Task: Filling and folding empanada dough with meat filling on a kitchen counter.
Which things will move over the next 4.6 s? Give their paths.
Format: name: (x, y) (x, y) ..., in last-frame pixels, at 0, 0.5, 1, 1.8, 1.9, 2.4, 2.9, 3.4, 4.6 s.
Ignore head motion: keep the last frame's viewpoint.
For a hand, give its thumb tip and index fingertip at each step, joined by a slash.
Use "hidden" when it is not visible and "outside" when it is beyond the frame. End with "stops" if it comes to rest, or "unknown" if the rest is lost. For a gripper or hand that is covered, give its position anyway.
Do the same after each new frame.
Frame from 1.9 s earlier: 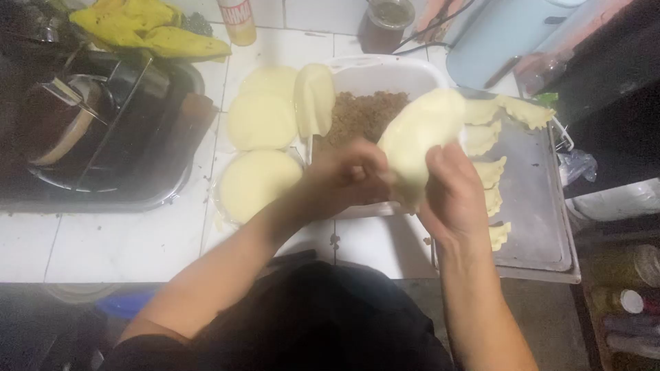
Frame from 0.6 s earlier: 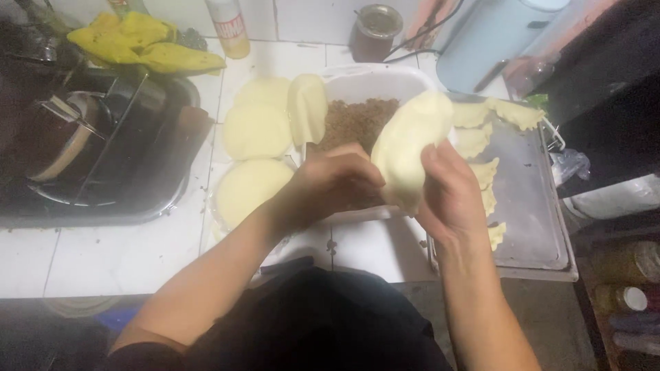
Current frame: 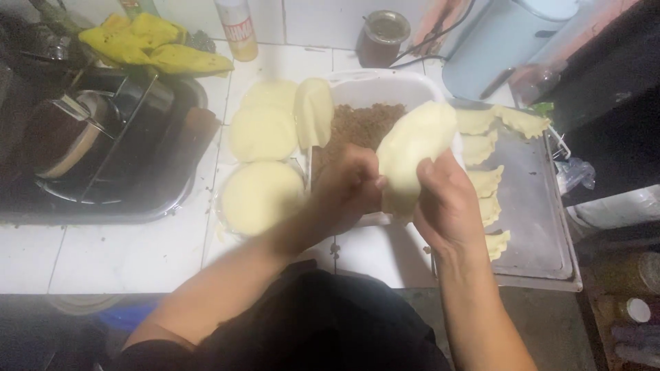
folded empanada: (412, 153) (413, 164) (404, 167) (402, 179) (399, 180) (382, 204) (383, 216) (390, 215) (382, 237)
left hand: (386, 185)/(374, 178) (380, 200)/(377, 198) (385, 202)/(381, 194) (376, 210)/(378, 203) (372, 209)/(370, 203) (361, 241)/(371, 216) (368, 233)/(374, 231) (359, 250)/(367, 220) (355, 230)/(365, 219)
right hand: (426, 162)/(413, 127) (431, 170)/(409, 135) (424, 171)/(400, 149) (411, 190)/(394, 157) (407, 191)/(390, 162) (394, 205)/(383, 179) (392, 217)/(371, 198) (403, 204)/(381, 195) (389, 237)/(376, 226)

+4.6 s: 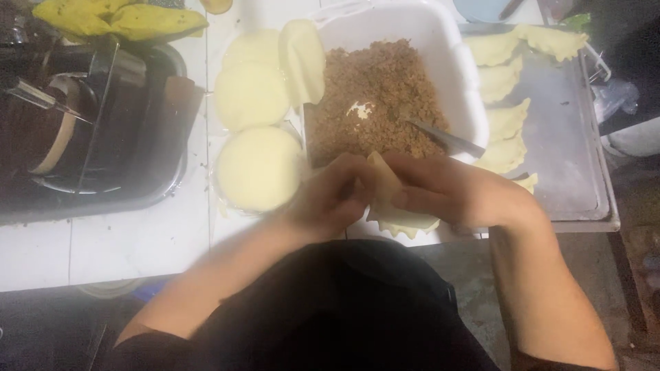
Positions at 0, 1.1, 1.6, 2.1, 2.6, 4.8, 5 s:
folded empanada: (392, 201) (396, 218) (399, 240) (403, 244) (526, 149) hidden hidden
round dough disc: (252, 97) (252, 97) (252, 97) (252, 97) (252, 97) (248, 173) (207, 144)
clear plastic separator sheet: hidden hidden hidden hidden hidden (188, 106) (229, 82)
left hand: (361, 196)/(370, 183) (374, 211)/(365, 191) (360, 227)/(386, 204) (376, 226)/(381, 215) (363, 168)/(360, 109) (180, 19)/(174, 17) outside
right hand: (399, 201)/(385, 188) (401, 254)/(381, 207) (413, 273)/(383, 225) (413, 277)/(391, 237) (506, 174)/(509, 146) unknown

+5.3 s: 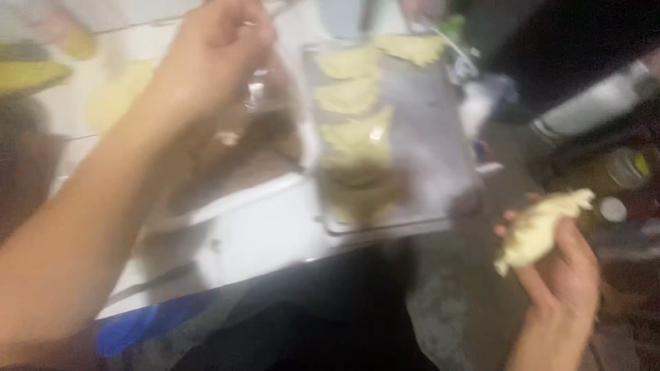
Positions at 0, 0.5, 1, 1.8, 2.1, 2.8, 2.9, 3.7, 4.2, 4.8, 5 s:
folded empanada: (538, 229) (589, 203) (584, 161) (425, 89) stops
round dough disc: (106, 174) (106, 174) (106, 174) (106, 174) (106, 174) (106, 174) (106, 174) (53, 180) (67, 210) (144, 190) (254, 155)
clear plastic separator sheet: (260, 98) (438, 95) (437, 93) (435, 89) (435, 89) (435, 89) (435, 89) hidden hidden hidden hidden
clear plastic separator sheet: hidden hidden hidden hidden hidden hidden hidden hidden hidden outside (11, 210)
left hand: (267, 37)/(272, 39) (410, 87)/(411, 83) (467, 41)/(491, 21) (436, 211)/(459, 194) (308, 272)/(314, 231) (82, 284)/(66, 261) (80, 286)/(69, 261) (52, 254)/(32, 228) (7, 229)/(23, 202) outside outside/(7, 158)
right hand: (574, 218)/(550, 204) (615, 193)/(580, 181) (613, 149)/(576, 139) (418, 83)/(426, 71) (435, 58)/(438, 46) (153, 172)/(145, 158) (125, 162)/(113, 150) (36, 161)/(47, 161) (81, 186)/(88, 191) (153, 159)/(161, 154) (284, 146)/(272, 121)

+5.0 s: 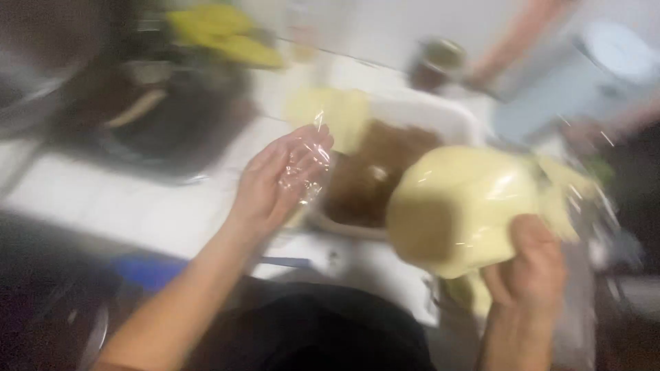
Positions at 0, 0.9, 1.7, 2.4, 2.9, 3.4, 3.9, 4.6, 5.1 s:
round dough disc: (464, 209) outside (566, 320) (488, 214) (468, 220) (445, 233) (424, 226) (437, 234) (443, 225)
clear plastic separator sheet: (307, 165) (547, 245) (568, 244) stops
clear plastic separator sheet: hidden hidden hidden hidden (472, 262) (566, 293) (586, 250) hidden hidden
left hand: (281, 139)/(306, 126) (564, 278)/(565, 265) (555, 271)/(587, 280) (467, 212)/(495, 211) (443, 226)/(453, 213) (425, 209)/(450, 208) (394, 201)/(423, 198) (415, 213)/(421, 178) (440, 225)/(470, 201)
right hand: (524, 221)/(503, 194) outside (628, 315)/outside (464, 272)/(486, 261) (473, 261)/(474, 264) (598, 269)/(603, 273) (580, 248)/(600, 237) (498, 245)/(469, 213) (456, 235)/(449, 223)

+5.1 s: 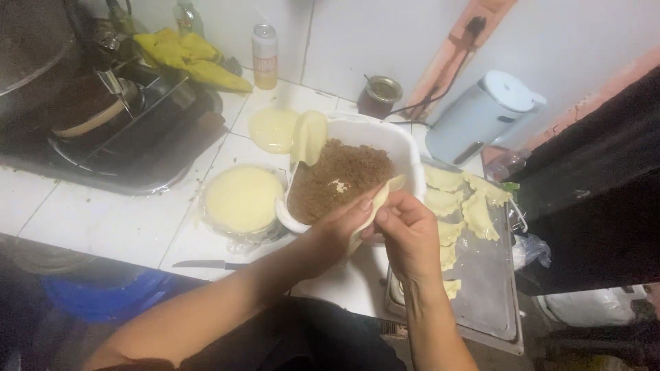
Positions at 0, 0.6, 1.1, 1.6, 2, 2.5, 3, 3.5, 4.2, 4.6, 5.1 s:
round dough disc: (373, 209) (375, 208) (377, 203) (380, 199) (359, 230) (354, 232) (354, 231) (357, 235) (358, 240) (361, 247) (354, 236)
left hand: (369, 203)/(393, 186) (369, 197)/(395, 187) (367, 200)/(388, 184) (367, 204)/(385, 186) (369, 210)/(371, 223) (353, 225)/(349, 229) (349, 224)/(351, 229) (354, 229)/(356, 232) (353, 232)/(357, 236) (361, 239)/(362, 239) (362, 232)/(362, 223)
right hand: (383, 213)/(378, 206) (381, 212)/(377, 209) (378, 213)/(376, 212) (375, 218)/(372, 217) (374, 222)/(368, 225) (364, 224)/(364, 227) (359, 231)/(361, 229) (364, 230)/(368, 229) (369, 231)/(374, 225) (370, 237)/(373, 244) (359, 237)/(355, 239)

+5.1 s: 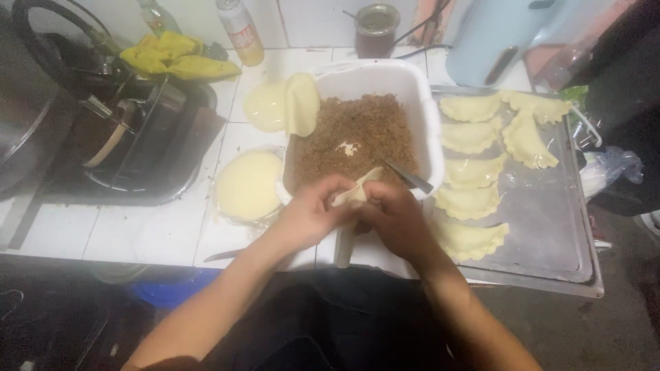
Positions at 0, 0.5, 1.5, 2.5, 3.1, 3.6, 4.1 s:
round dough disc: (348, 209) (352, 207) (334, 192) (297, 150) (312, 144) (315, 148) (309, 152)
round dough disc: hidden (366, 186) (357, 161) (418, 168) stops
left hand: (354, 205)/(354, 193) (343, 197)/(349, 190) (334, 190)/(350, 176) (203, 153)/(300, 122) (226, 144)/(317, 120) (240, 146)/(325, 124) (250, 141)/(307, 113)
right hand: (354, 209)/(351, 212) (360, 197)/(354, 203) (350, 187)/(359, 182) (332, 208)/(335, 188) (319, 203)/(330, 198) (324, 200)/(328, 192) (332, 198)/(337, 204)

